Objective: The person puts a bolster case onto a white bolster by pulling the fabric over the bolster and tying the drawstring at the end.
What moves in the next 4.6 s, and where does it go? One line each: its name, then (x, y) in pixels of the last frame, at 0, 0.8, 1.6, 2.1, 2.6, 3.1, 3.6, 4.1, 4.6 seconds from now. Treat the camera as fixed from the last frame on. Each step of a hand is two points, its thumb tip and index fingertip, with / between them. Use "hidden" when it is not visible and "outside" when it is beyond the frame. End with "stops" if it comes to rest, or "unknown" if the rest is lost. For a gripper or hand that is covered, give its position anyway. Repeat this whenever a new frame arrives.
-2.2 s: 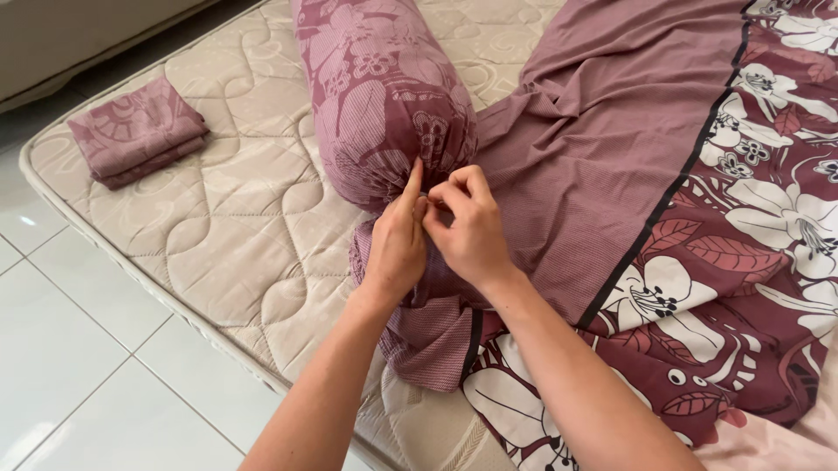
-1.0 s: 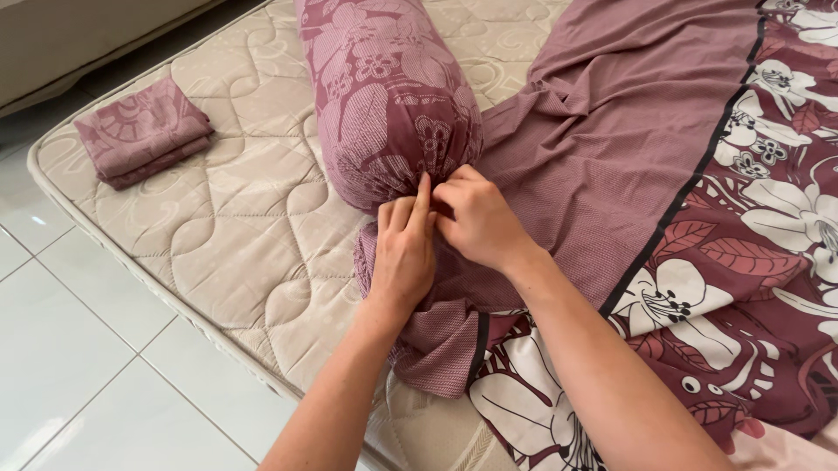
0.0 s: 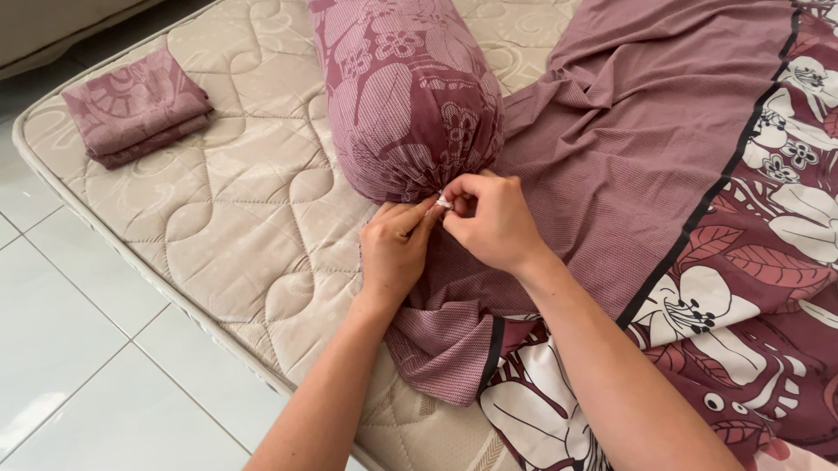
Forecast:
mauve floral bolster with drawstring: (401, 63) (406, 63) (404, 59) (409, 58) (405, 67) (405, 66) (396, 51) (400, 54) (380, 59)
left hand: (437, 209)/(435, 198) (426, 210)/(424, 209) (425, 202)/(432, 219) (425, 195)/(438, 198) (423, 210)/(427, 218) (416, 212)/(427, 215) (408, 214)/(420, 215) (419, 233)/(426, 234) (368, 232)/(372, 218)
right hand: (448, 209)/(448, 201) (473, 180)/(465, 192) (448, 209)/(468, 197) (454, 177)/(470, 183) (447, 202)/(450, 189) (449, 218)/(454, 201) (460, 214)/(460, 196) (454, 213)/(457, 205) (443, 192)/(458, 181)

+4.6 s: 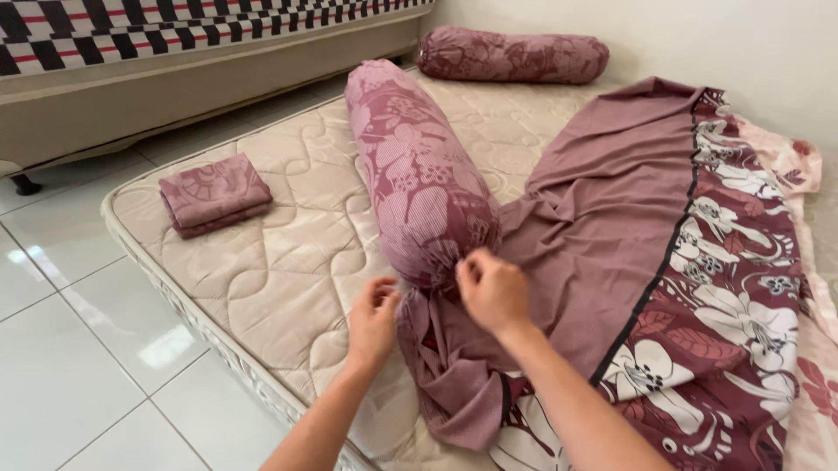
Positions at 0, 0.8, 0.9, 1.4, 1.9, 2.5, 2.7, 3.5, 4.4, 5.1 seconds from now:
mauve floral bolster with drawstring: (416, 167) (382, 176) (380, 177) (410, 129) (429, 106) (490, 79) (573, 68) outside (436, 42) (472, 76)
left hand: (393, 294)/(396, 283) (323, 256)/(378, 255) (314, 249)/(368, 241) (359, 195)/(371, 189) (398, 266)/(393, 233) (430, 207)/(464, 220) (457, 134)/(498, 142) outside (310, 8)/(323, 23) (377, 79)/(384, 90)
right hand: (458, 264)/(468, 258) (389, 216)/(403, 198) (386, 227)/(404, 205) (411, 209)/(389, 178) (443, 187)/(436, 158) (566, 17)/outside outside outside (575, 132)/(578, 138) (600, 75)/(610, 84)

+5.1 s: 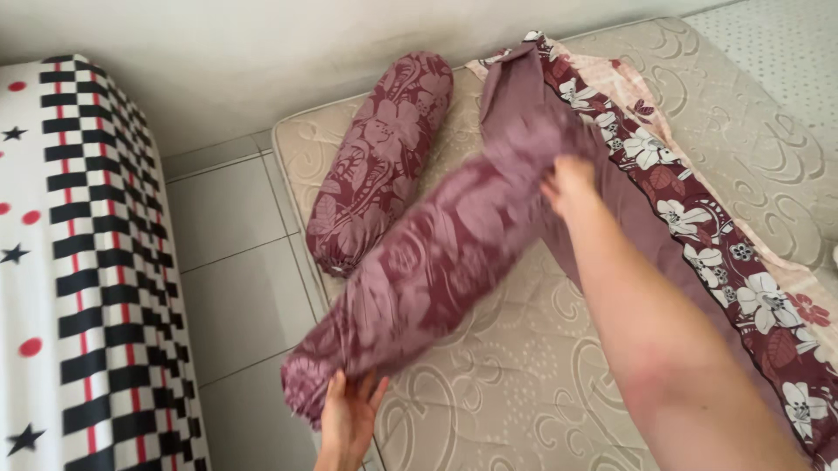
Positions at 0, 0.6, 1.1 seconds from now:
mauve floral bolster with drawstring: (439, 262) (481, 268) (661, 468)
left hand: (341, 373)/(351, 363) (433, 311)/(413, 271) outside
right hand: (556, 158)/(561, 152) (519, 286)/(516, 284) outside

